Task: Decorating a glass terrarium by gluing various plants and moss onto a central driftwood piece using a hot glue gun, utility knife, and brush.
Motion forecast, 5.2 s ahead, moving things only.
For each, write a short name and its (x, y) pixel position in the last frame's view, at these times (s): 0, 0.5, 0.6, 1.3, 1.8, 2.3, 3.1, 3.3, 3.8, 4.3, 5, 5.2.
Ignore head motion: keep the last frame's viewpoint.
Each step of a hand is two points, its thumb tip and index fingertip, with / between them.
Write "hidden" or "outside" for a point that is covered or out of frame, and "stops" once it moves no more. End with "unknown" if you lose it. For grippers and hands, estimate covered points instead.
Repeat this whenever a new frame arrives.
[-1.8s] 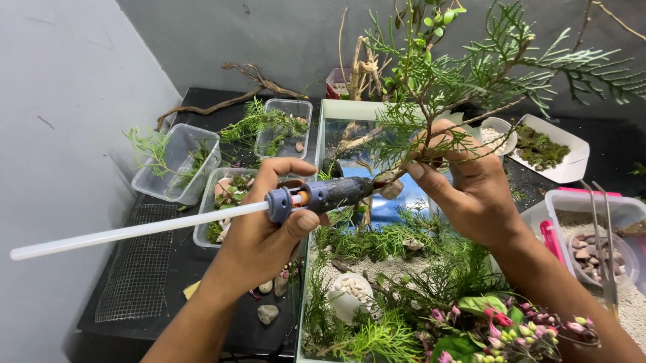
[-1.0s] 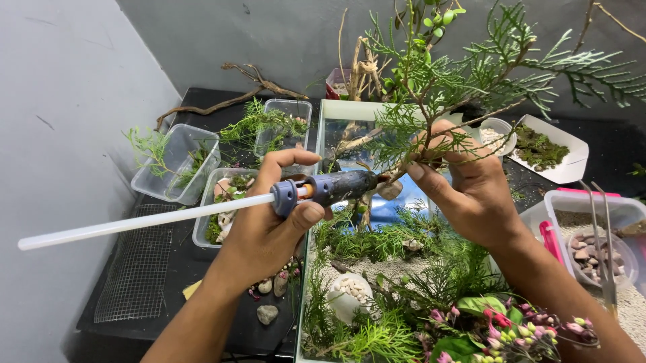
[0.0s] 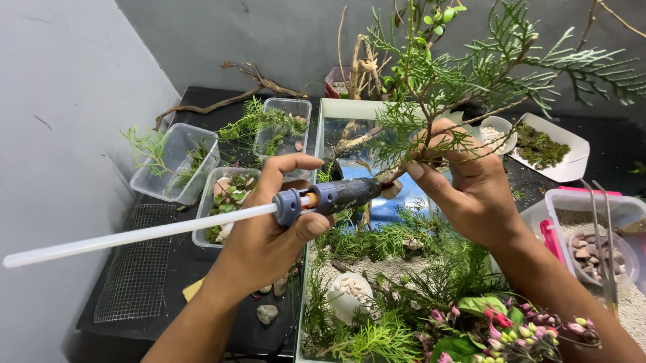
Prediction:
blue hot glue gun: (328, 197) (313, 199) (301, 198) (305, 191) (206, 198) (109, 248) (134, 254) (137, 256) (139, 263) stops
cypress branch with a pebble base: (459, 83) (461, 81) (464, 79) (483, 71) (510, 77) (488, 74) (470, 67) (468, 64) (456, 76) (455, 87) (441, 84) (445, 90)
left hand: (318, 216)/(316, 167) (302, 220)/(300, 170) (292, 219)/(291, 169) (290, 212)/(293, 160) (237, 226)/(172, 169) (134, 281)/(78, 236) (158, 277)/(118, 241) (155, 276)/(113, 243) (213, 227)/(201, 199) (370, 188)/(386, 174) (386, 187)/(393, 189) (387, 188)/(391, 184)
right hand: (411, 165)/(406, 165) (415, 168)/(408, 161) (417, 167)/(410, 159) (425, 163)/(418, 151) (442, 150)/(451, 171) (433, 146)/(427, 142) (418, 150)/(414, 142) (416, 150)/(411, 142) (413, 160)/(406, 149) (420, 167)/(416, 169) stops

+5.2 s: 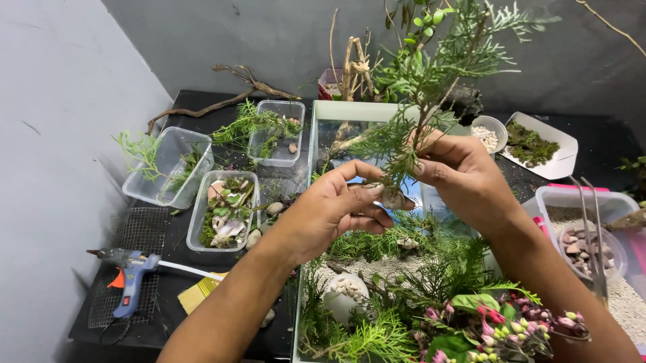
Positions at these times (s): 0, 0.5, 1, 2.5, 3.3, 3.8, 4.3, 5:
cypress branch with a pebble base: (434, 91) (429, 85) (459, 108) (426, 94) (419, 91) (436, 98) (423, 69) (431, 67)
left hand: (380, 189)/(383, 184) (377, 184)/(387, 173) (377, 187)/(379, 171) (369, 184)/(362, 157) (372, 190)/(355, 146) (369, 184)/(356, 147) (343, 154)/(362, 150) (375, 143)/(373, 128)
right hand: (414, 168)/(407, 165) (413, 168)/(394, 160) (410, 162)/(391, 157) (381, 191)/(375, 153) (379, 194)/(371, 159) (380, 193)/(374, 166) (386, 164)/(396, 149) (388, 160)/(402, 147)

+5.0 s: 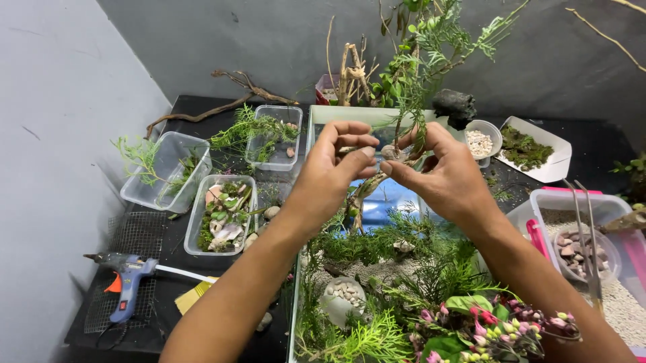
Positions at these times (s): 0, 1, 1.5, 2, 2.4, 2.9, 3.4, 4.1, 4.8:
cypress branch with a pebble base: (424, 73) (404, 76) (412, 75) (399, 71) (400, 70) (391, 79) (375, 86) (377, 109) (326, 71)
left hand: (370, 147)/(369, 132) (376, 160)/(375, 151) (377, 161)/(379, 154) (370, 159)/(374, 155) (369, 160)/(372, 154) (349, 139)/(354, 128) (343, 109)/(361, 88) (362, 149)/(363, 134) (328, 90)/(311, 80)
right hand: (383, 164)/(397, 151) (377, 171)/(394, 152) (375, 174)/(397, 160) (379, 181)/(391, 161) (381, 177)/(391, 157) (377, 182)/(381, 160) (372, 197)/(372, 177) (373, 216)/(357, 186) (377, 215)/(362, 158)

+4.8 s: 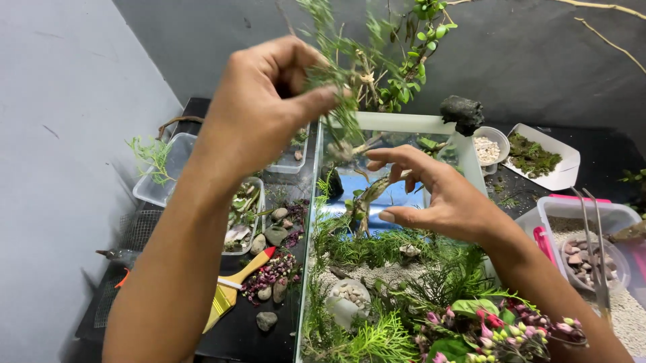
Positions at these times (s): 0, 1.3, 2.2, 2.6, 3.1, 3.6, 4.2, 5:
cypress branch with a pebble base: (338, 76) (263, 128) (266, 140) (262, 147) stops
black rock: (462, 113) (462, 113) (462, 113) (462, 113) (462, 113) (461, 111) (403, 120) (354, 124)
left hand: (338, 94)/(322, 84) (281, 142)/(277, 138) (284, 168)/(265, 147) (280, 176)/(259, 160) (257, 201)/(241, 170) (284, 191)/(274, 157) (392, 141)/(385, 104) (341, 115)/(345, 106)
right hand: (383, 216)/(369, 160) (379, 209)/(367, 162) (383, 202)/(375, 154) (428, 149)/(425, 126) (494, 117)/(512, 91) (455, 124)/(470, 102) (409, 148)/(412, 106) (590, 177)/(601, 161)

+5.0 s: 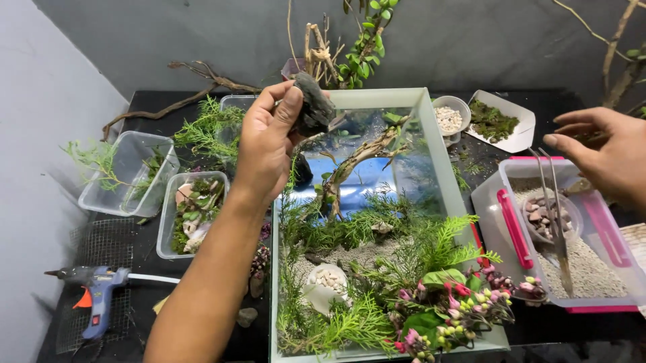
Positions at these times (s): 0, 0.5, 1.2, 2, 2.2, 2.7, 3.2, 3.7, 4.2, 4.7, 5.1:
black rock: (312, 104) (289, 107) (292, 114) (288, 115) (288, 115) (288, 117) (283, 115) (194, 98) (118, 109) (179, 151) (204, 140)
bunch of bright green cypress sprigs: hidden hidden hidden hidden hidden (475, 198) (507, 178) (488, 111) (153, 163) (247, 248) (247, 248)
left hand: (295, 94)/(301, 84) (264, 96)/(281, 92) (271, 104)/(285, 99) (270, 104)/(284, 99) (270, 104)/(284, 100) (268, 106)/(283, 103) (258, 102)/(281, 97) (159, 77)/(198, 78) (78, 93)/(128, 94) (148, 140)/(178, 138) (173, 130)/(196, 121)
right hand: (547, 136)/(556, 120) (584, 208)/(593, 200) (458, 264)/(464, 255) (457, 248)/(456, 227) (459, 246)/(460, 222) (481, 221)/(482, 203) (529, 179)/(540, 160) (512, 104)/(523, 86) (213, 158)/(180, 143) (240, 194)/(214, 186) (506, 109)/(521, 113)

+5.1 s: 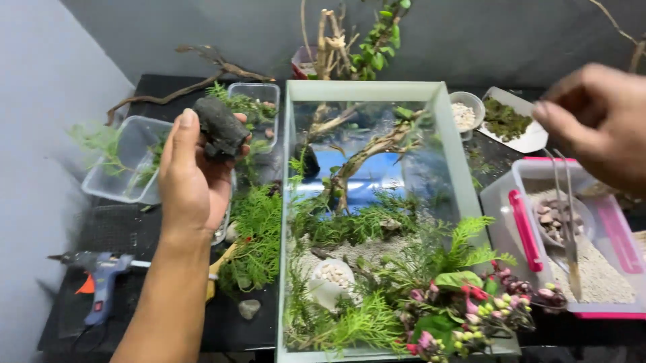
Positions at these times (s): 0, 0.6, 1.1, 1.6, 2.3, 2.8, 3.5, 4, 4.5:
black rock: (220, 128) (299, 126) (299, 130) (300, 133) (301, 134) (301, 131) (314, 118) stops
red utility knife: (482, 231) (482, 231) (499, 226) (525, 218) (524, 84) (426, 85) (431, 89) stops
left hand: (190, 116)/(212, 108) (277, 111)/(290, 107) (277, 114)/(290, 108) (278, 117)/(288, 110) (281, 117)/(293, 113) (281, 115)/(297, 111) (294, 101)/(310, 96) stops
right hand: (533, 108)/(549, 113) (490, 251)/(484, 249) (484, 245)/(478, 258) (513, 224)/(512, 220) (513, 103)/(521, 90) (416, 102)/(432, 91) (446, 193)/(449, 165) (477, 152)/(482, 155) (478, 139)/(475, 139)

